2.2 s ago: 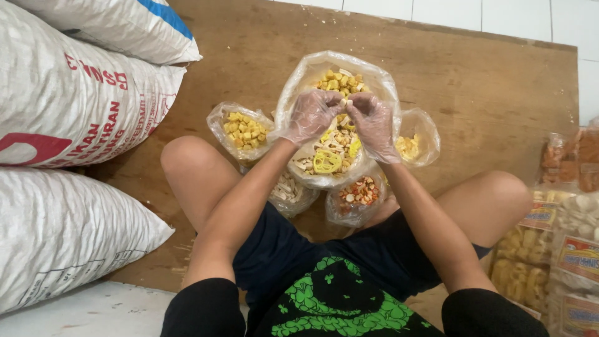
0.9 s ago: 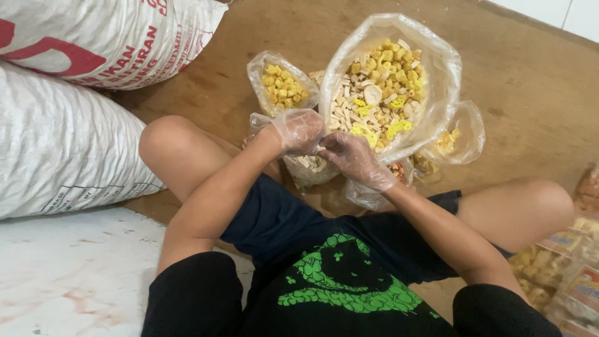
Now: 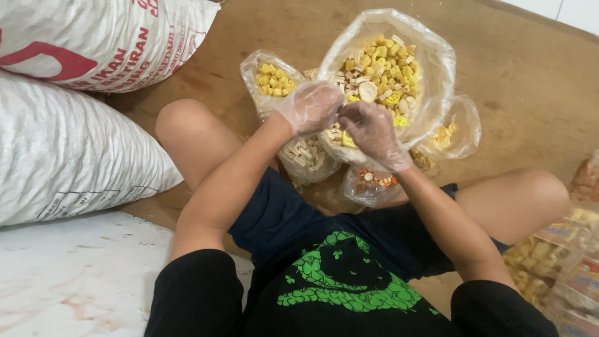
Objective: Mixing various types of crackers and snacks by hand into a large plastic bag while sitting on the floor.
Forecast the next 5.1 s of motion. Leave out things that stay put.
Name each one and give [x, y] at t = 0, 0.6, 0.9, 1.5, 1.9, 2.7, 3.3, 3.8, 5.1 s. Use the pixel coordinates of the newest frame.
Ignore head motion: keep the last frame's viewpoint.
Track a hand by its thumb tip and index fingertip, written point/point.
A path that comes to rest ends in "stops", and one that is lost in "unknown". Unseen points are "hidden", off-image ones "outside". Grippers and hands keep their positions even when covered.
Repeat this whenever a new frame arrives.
handful of white stick crackers: hidden hidden hidden hidden hidden [363, 108] [398, 75] [402, 70] [341, 105]
left hand: [334, 117]/[329, 119] [375, 95]/[369, 99] [376, 99]/[370, 101] [361, 116]/[357, 117] [359, 115]/[355, 116] [354, 111]/[350, 114] [399, 75]/[396, 72] [401, 70]/[400, 64] [337, 110]/[339, 104]
right hand: [336, 121]/[336, 114] [371, 105]/[372, 98] [371, 106]/[370, 99] [356, 131]/[357, 127] [353, 126]/[354, 123] [358, 121]/[361, 120] [398, 80]/[394, 77] [400, 72]/[402, 68] [329, 113]/[336, 100]

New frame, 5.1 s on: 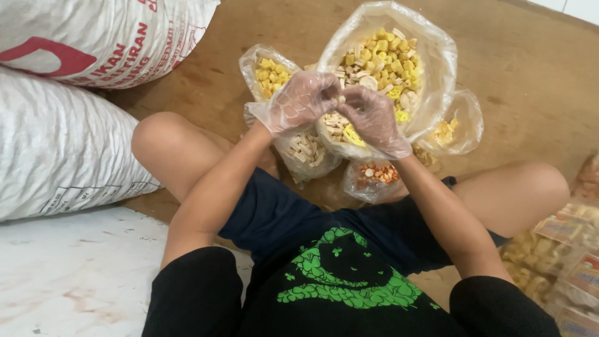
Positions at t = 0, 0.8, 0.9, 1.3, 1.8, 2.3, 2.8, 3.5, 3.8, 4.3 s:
handful of white stick crackers: [340, 98] [308, 129] [308, 130] [314, 121] hidden hidden hidden hidden hidden hidden
left hand: [336, 104]/[338, 98] [317, 139]/[307, 128] [314, 139]/[306, 128] [320, 134]/[309, 122] [364, 91]/[368, 93] [395, 89]/[402, 93] [373, 101]/[375, 102] [358, 101]/[355, 102] stops
right hand: [328, 107]/[335, 93] [306, 139]/[311, 128] [306, 139]/[312, 129] [305, 127]/[311, 122] [362, 86]/[358, 87] [394, 89]/[388, 87] [374, 108]/[375, 104] [361, 117]/[365, 108] stops

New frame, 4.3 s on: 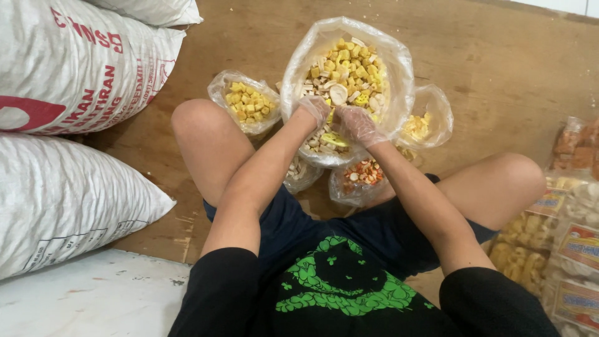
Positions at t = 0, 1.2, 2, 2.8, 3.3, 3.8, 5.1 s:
handful of white stick crackers: hidden [343, 97] [353, 86] [332, 106] [294, 144] [281, 153] hidden
left hand: [324, 113]/[321, 116] [336, 102]/[334, 106] [350, 89]/[349, 90] [334, 108]/[327, 107] [290, 152]/[287, 143] [278, 158]/[277, 153] [351, 82]/[353, 93]
right hand: [330, 126]/[333, 120] [341, 110]/[338, 98] [342, 95]/[348, 85] [325, 108]/[328, 104] [290, 158]/[293, 144] [281, 164]/[281, 151] [361, 88]/[349, 83]

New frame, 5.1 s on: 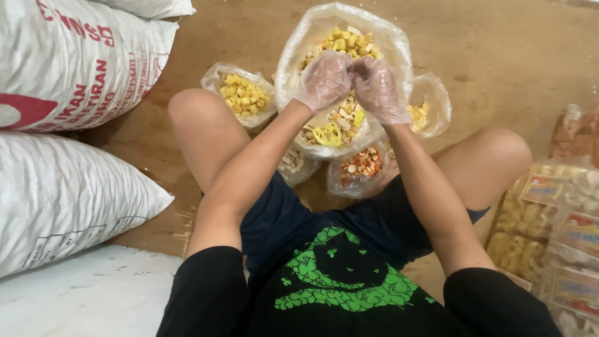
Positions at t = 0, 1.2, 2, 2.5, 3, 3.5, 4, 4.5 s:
handful of white stick crackers: hidden hidden [334, 85] [342, 84] [341, 80] [335, 78] [322, 95] [291, 125]
left hand: [349, 70]/[351, 81] [336, 75]/[342, 77] [331, 89]/[340, 87] [311, 107]/[311, 107] [322, 105]/[318, 104] [331, 79]/[333, 74] [317, 99]/[320, 93] [286, 131]/[285, 126]
right hand: [360, 75]/[347, 71] [311, 117]/[307, 106] [324, 86]/[329, 76] [334, 85]/[341, 77] [334, 85]/[341, 74] [327, 88]/[336, 72] [316, 101]/[319, 87] [290, 133]/[293, 116]

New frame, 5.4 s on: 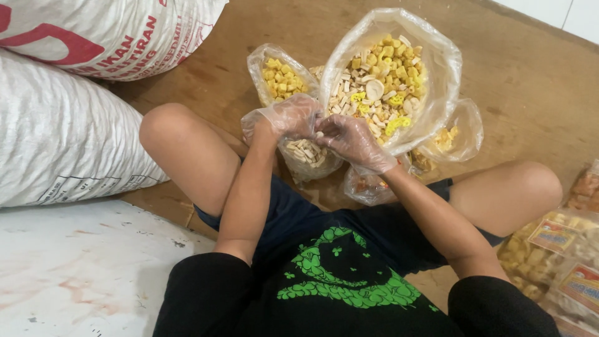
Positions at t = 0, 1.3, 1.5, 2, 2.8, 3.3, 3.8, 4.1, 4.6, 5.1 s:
left hand: [314, 136]/[310, 126] [365, 103]/[362, 103] [370, 107]/[363, 110] [359, 131]/[352, 126] [363, 58]/[349, 24] [356, 45]/[354, 47] [368, 39]/[356, 21] [395, 45]/[394, 32] [369, 123]/[362, 119] [367, 122]/[363, 123]
right hand: [314, 144]/[317, 129] [373, 105]/[373, 96] [389, 107]/[389, 103] [389, 121]/[389, 119] [438, 78]/[468, 58] [463, 76]/[458, 74] [455, 58]/[485, 43] [392, 85]/[402, 66] [370, 67]/[396, 36] [354, 76]/[380, 54]

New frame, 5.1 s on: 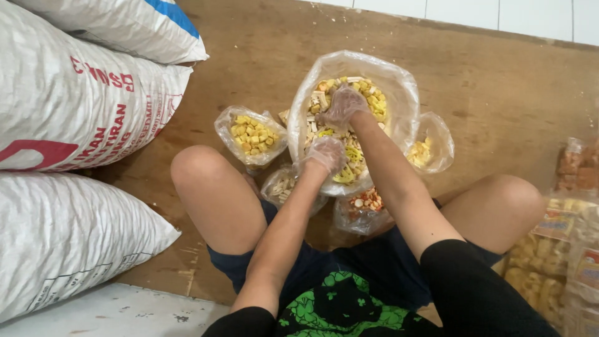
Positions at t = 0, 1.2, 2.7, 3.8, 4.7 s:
handful of yellow tube crackers: hidden hidden [344, 134] [348, 118] [315, 108]
left hand: [338, 157]/[335, 157] [343, 132]/[349, 130] [342, 142]/[343, 139] [339, 127]/[344, 118] [308, 113]/[309, 99]
right hand: [314, 120]/[333, 95] [344, 107]/[349, 127] [345, 141]/[339, 136] [350, 125]/[351, 114] [317, 112]/[317, 100]

